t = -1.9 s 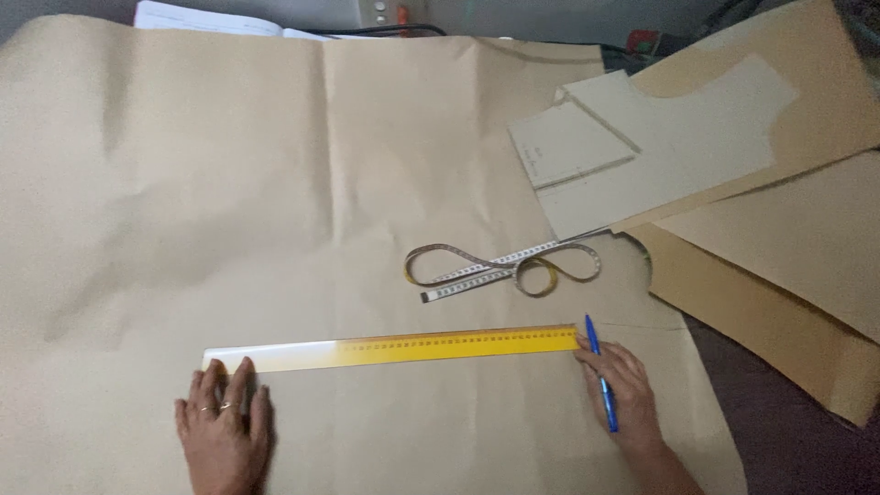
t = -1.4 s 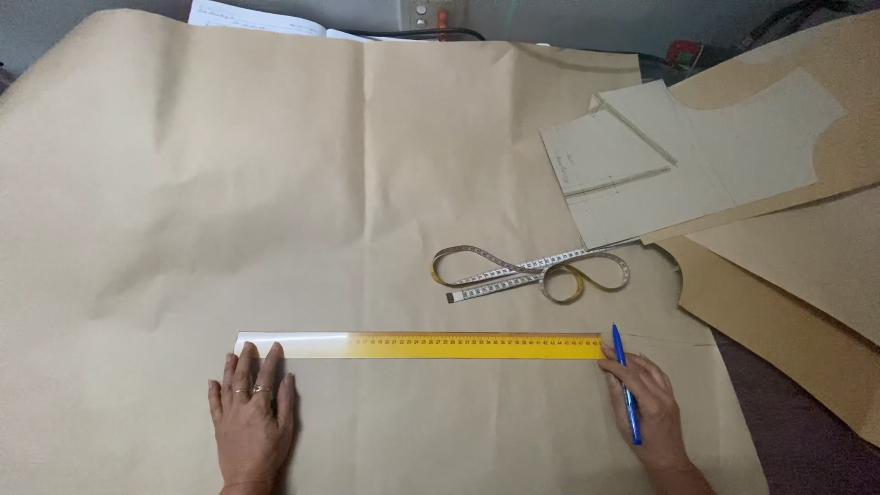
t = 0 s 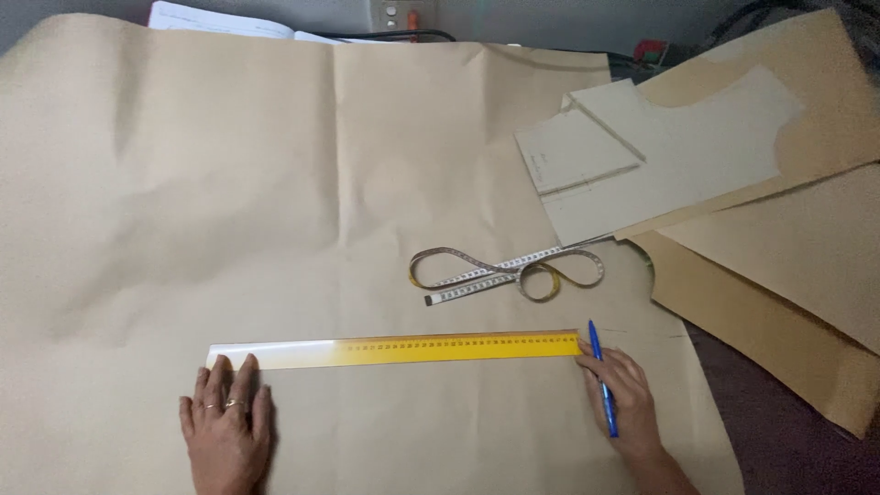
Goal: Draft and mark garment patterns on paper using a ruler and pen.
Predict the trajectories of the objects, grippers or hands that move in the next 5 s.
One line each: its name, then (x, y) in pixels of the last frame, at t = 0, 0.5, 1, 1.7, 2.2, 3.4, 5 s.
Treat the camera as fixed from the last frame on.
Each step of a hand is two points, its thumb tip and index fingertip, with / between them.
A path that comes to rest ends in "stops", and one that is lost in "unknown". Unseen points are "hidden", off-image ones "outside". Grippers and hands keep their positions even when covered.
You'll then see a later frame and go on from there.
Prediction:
blue pen: (602, 380) (618, 374) stops
left hand: (265, 394)/(251, 360) (274, 391)/(267, 362) (268, 395)/(261, 360) (256, 392)/(247, 376) (256, 395)/(247, 371) (257, 389)/(253, 357) (241, 386)/(231, 354)
right hand: (585, 373)/(578, 359) (601, 369)/(600, 351) stops

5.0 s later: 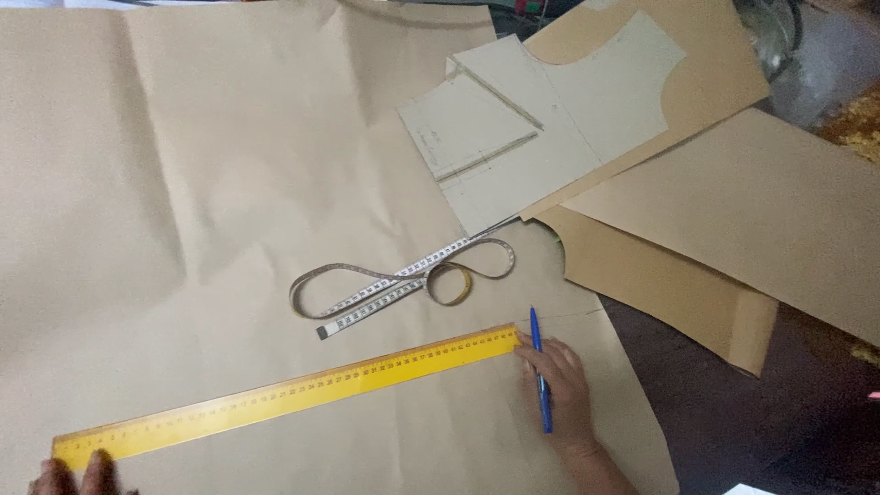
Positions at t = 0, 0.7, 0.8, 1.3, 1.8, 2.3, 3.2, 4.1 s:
yellow ruler: (294, 393) (311, 395) (307, 398) (289, 383) outside outside outside outside
blue pen: (540, 370) (530, 370) (517, 362) (451, 357) outside (281, 247) (48, 395) (76, 404)
measuring tape: (403, 282) (403, 282) (403, 282) (403, 282) (300, 388) (388, 245) (404, 246) (404, 246)
left hand: (101, 486)/(72, 452) outside/(94, 465) outside/(90, 480) outside outside outside outside outside
right hand: (528, 365)/(518, 348) (506, 380)/(508, 353) (493, 383)/(492, 350) (441, 382)/(426, 359) outside (235, 235)/(232, 219) (9, 428)/(16, 421) (39, 433)/(50, 432)

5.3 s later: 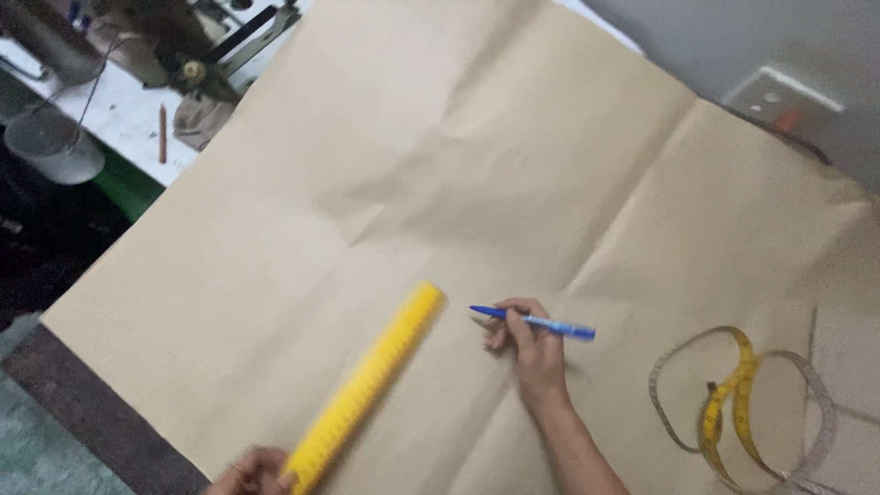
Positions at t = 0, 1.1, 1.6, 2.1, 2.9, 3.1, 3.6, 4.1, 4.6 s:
yellow ruler: hidden (583, 420) (605, 432) (617, 442) (612, 436) (611, 436) (609, 435) (605, 430) (592, 417)
blue pen: (533, 322) outside outside outside outside outside outside outside outside
right hand: (509, 313)/(500, 309) outside outside outside outside outside outside outside outside

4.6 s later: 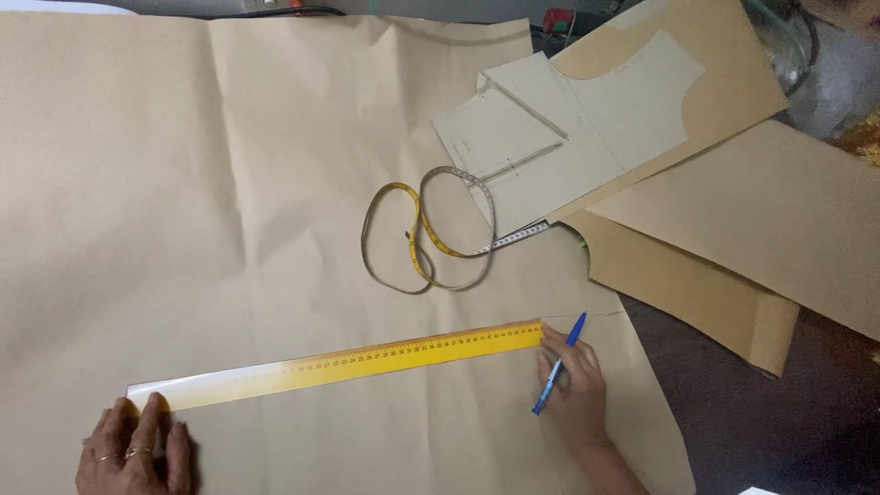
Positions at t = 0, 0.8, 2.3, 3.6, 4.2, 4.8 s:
yellow ruler: (340, 364) (342, 367) (361, 366) (344, 368) (354, 364) (377, 364)
blue pen: (560, 363) (560, 363) (563, 362) (561, 365) (488, 356) (159, 365)
left hand: (169, 421)/(159, 398) (172, 423)/(158, 400) (179, 433)/(157, 402) (224, 394)/(180, 416) (281, 385)/(205, 400) (262, 394)/(180, 378)
right hand: (540, 362)/(539, 342) (540, 360)/(540, 345) (546, 358)/(545, 345) (546, 361)/(542, 348) (470, 344)/(460, 321) (131, 377)/(134, 380)

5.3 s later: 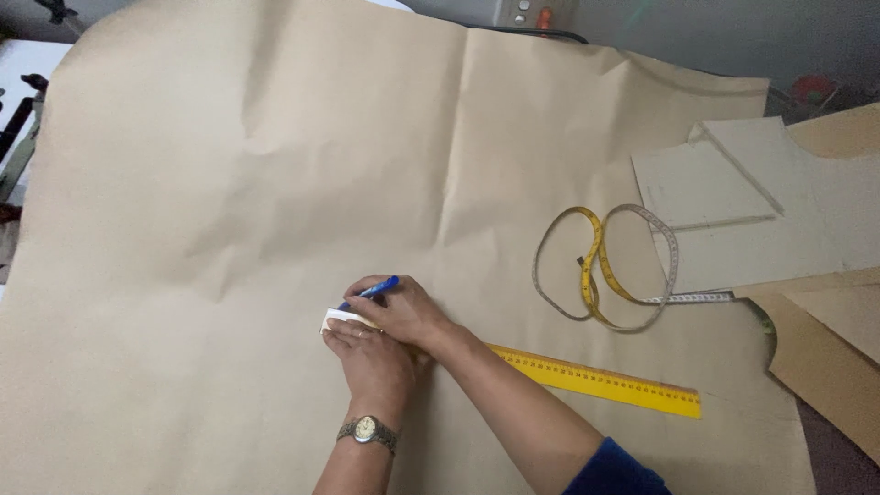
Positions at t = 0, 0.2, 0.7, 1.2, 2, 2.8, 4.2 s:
yellow ruler: (517, 364) (543, 371) (488, 356) (481, 357) (496, 372) (496, 356) (488, 357)
blue pen: (367, 293) (419, 302) (659, 350) (732, 372) (733, 465) (717, 451) (708, 453)
left hand: (406, 347)/(357, 315) (426, 353)/(359, 328) (432, 351)/(373, 345) (424, 350)/(366, 343) (380, 372)/(354, 336) (367, 358)/(363, 327) (372, 353)/(357, 323)
right hand: (352, 301)/(349, 305) (402, 311)/(398, 314) (634, 350)/(623, 363) (709, 368)/(699, 381) (704, 450)/(711, 423) (696, 438)/(704, 416) (689, 437)/(686, 417)

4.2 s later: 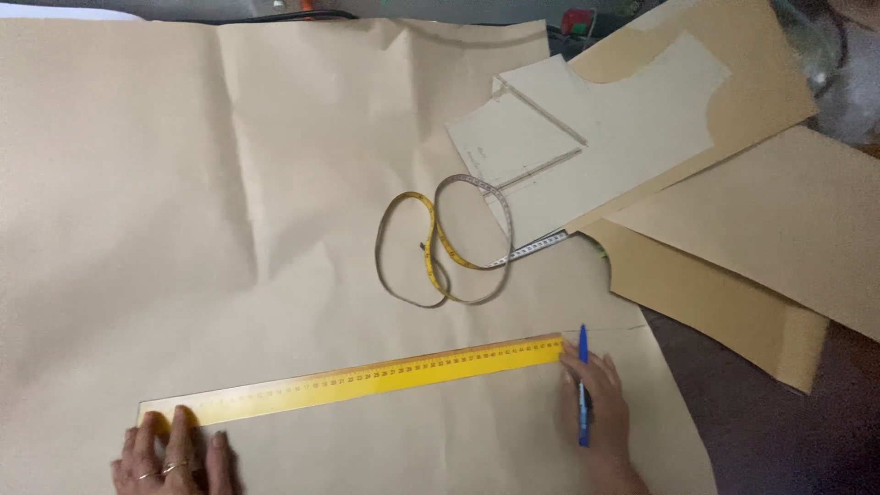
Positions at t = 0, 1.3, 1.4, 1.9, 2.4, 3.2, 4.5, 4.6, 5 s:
yellow ruler: (355, 382) (375, 379) (374, 379) (371, 381) (354, 384) (352, 384) (357, 381) (355, 381) (348, 383)
blue pen: (583, 385) (584, 383) (583, 383) (582, 384) (582, 385) (581, 385) (559, 383) stops
left hand: (217, 434)/(183, 409) (217, 440)/(181, 413) (216, 440)/(181, 413) (215, 439)/(179, 413) (245, 413)/(181, 413) (277, 407)/(183, 419) (274, 432)/(278, 420) (335, 424)/(334, 414) (451, 434)/(450, 361)
right hand: (566, 376)/(559, 360) (569, 373)/(563, 352) (568, 373)/(563, 354) (568, 378)/(562, 359) (566, 375)/(558, 362) (565, 383)/(557, 360) (539, 376)/(535, 363) stops

